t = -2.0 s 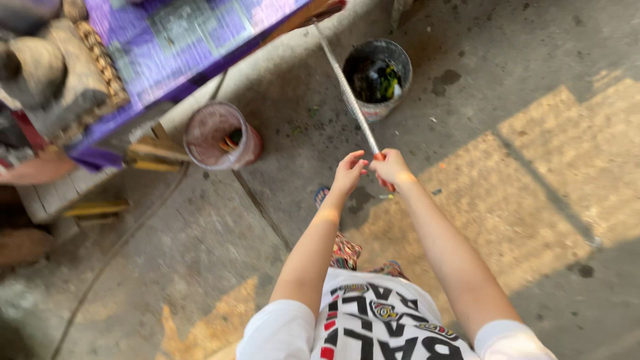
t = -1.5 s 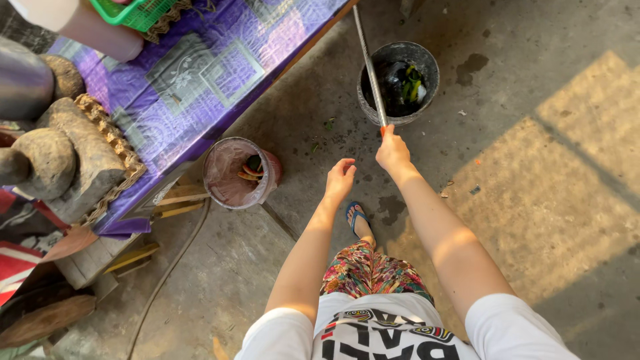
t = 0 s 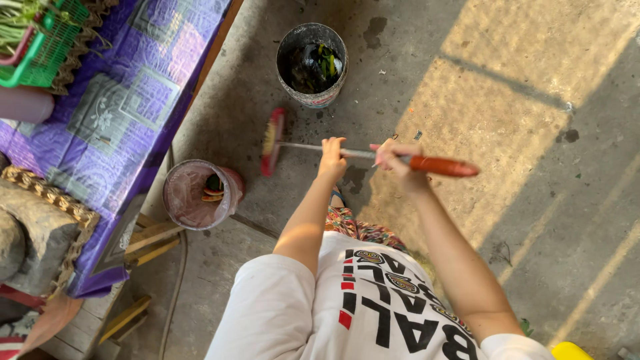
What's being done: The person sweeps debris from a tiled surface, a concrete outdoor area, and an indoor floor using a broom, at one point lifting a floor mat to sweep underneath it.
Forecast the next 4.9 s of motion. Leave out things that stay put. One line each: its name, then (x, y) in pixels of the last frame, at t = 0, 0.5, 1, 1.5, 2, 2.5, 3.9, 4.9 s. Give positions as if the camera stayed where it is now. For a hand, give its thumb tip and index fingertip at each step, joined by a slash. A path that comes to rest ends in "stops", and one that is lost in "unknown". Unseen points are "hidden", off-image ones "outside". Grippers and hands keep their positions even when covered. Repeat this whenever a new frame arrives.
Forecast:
red broom with metal handle: (352, 153) (349, 159) (448, 122) (538, 83) (497, 95) outside outside outside
left hand: (342, 155)/(344, 142) (347, 155)/(343, 154) (426, 130)/(422, 128) (497, 93)/(493, 99) (463, 115)/(464, 115) (497, 20)/(499, 0) outside outside
right hand: (378, 152)/(380, 168) (385, 165)/(388, 170) (525, 93)/(526, 100) outside (554, 54)/(571, 71) outside outside outside

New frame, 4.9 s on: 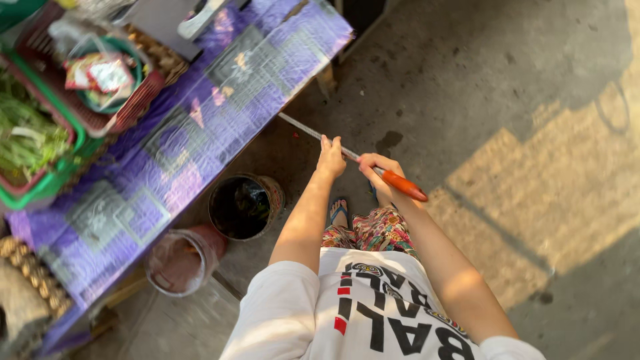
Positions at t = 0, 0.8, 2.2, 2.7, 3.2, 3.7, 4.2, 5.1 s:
red broom with metal handle: (340, 149) (382, 184) (441, 183) (503, 222) (459, 312) (389, 302) outside outside
left hand: (342, 156)/(339, 135) (379, 178)/(370, 176) (420, 182)/(421, 174) (465, 208)/(466, 204) (442, 284)/(451, 284) (378, 282)/(379, 276) outside outside
right hand: (364, 167)/(364, 170) (434, 204)/(429, 214) (505, 193)/(499, 198) outside/(599, 276) outside (423, 347)/(416, 348) outside outside

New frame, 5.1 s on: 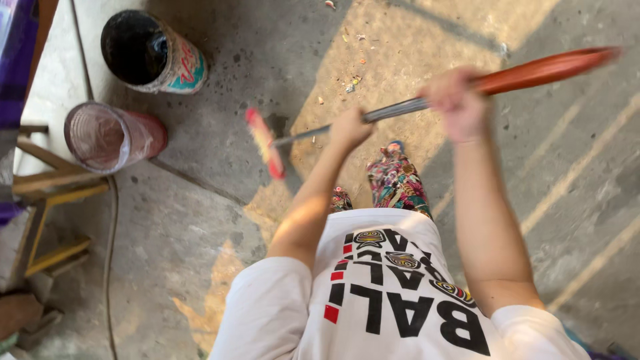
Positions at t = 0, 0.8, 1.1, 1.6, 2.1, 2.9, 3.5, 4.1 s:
red broom with metal handle: (382, 114) (445, 70) (426, 126) (413, 176) (471, 218) (492, 246) (555, 270) (594, 280)
left hand: (372, 124)/(365, 124) (424, 91)/(421, 90) (409, 131)/(411, 128) (400, 173)/(396, 177) (438, 200)/(436, 199) (467, 222)/(455, 230) (528, 247)/(517, 254) (549, 254)/(550, 261)
right hand: (455, 81)/(460, 102) outside (468, 92)/(474, 98) (445, 131)/(463, 135) (550, 214)/(563, 213) (572, 244)/(575, 242) (617, 259)/(621, 259) outside

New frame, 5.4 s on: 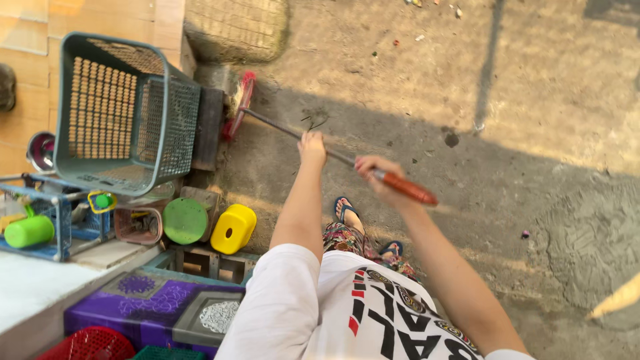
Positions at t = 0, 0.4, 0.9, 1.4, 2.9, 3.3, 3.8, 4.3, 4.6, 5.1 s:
red broom with metal handle: (325, 150) (451, 151) (443, 203) (391, 273) (378, 357) outside outside outside outside outside
left hand: (329, 148)/(326, 139) (443, 145)/(433, 154) (425, 192)/(423, 188) (385, 249)/(381, 250) (369, 323)/(371, 320) outside outside outside outside outside
right hand: (363, 172)/(363, 172) (577, 161)/(549, 187) (504, 227)/(505, 246) (445, 294)/(449, 304) outside outside outside outside outside outside

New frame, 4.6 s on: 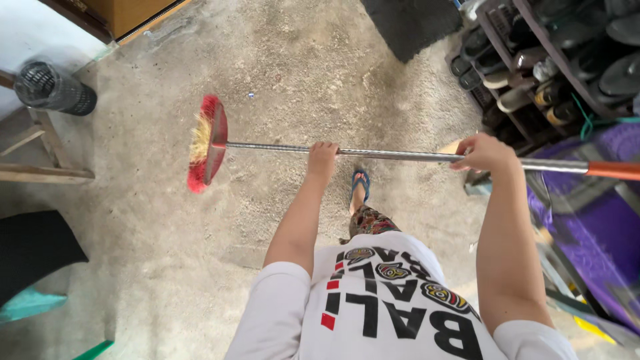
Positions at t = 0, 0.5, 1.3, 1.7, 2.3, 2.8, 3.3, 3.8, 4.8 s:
red broom with metal handle: (380, 154) (371, 47) outside outside (406, 23) (409, 16) outside outside outside
dark grey floor mat: (412, 24) (412, 24) (412, 24) (412, 24) (399, 31) (401, 18) outside outside outside
left hand: (335, 158)/(338, 150) (334, 32)/(333, 22) outside outside outside outside outside outside outside
right hand: (453, 170)/(459, 161) (363, 56)/(367, 54) outside outside (392, 26)/(390, 36) (404, 18)/(402, 29) outside outside outside

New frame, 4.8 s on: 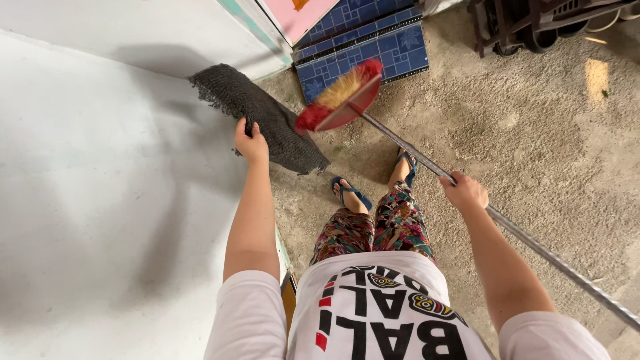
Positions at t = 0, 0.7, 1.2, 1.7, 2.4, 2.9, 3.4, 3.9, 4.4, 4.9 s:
red broom with metal handle: (440, 172) (377, 152) (350, 149) (348, 130) (472, 217) (500, 195) (521, 186) (540, 209) (543, 226) (616, 224)
dark grey floor mat: (262, 118) (259, 145) (252, 179) (258, 189) (281, 167) (320, 136) (346, 107) (367, 69) (380, 74) (380, 74)
left hand: (254, 123)/(245, 118) (242, 165)/(231, 164) (236, 194)/(229, 192) (241, 199)/(235, 196) (287, 195)/(279, 190) (329, 160)/(319, 154) (372, 109)/(362, 102) (371, 73)/(358, 66) (370, 133)/(365, 120) (447, 156)/(451, 144)
right hand: (441, 178)/(450, 183) (391, 176)/(397, 170) (366, 166)/(382, 170) (322, 132)/(327, 129) (469, 223)/(483, 222) (480, 183)/(490, 187) (513, 190)/(518, 194) (528, 204)/(533, 209) (523, 214)/(526, 206) (609, 228)/(619, 226)

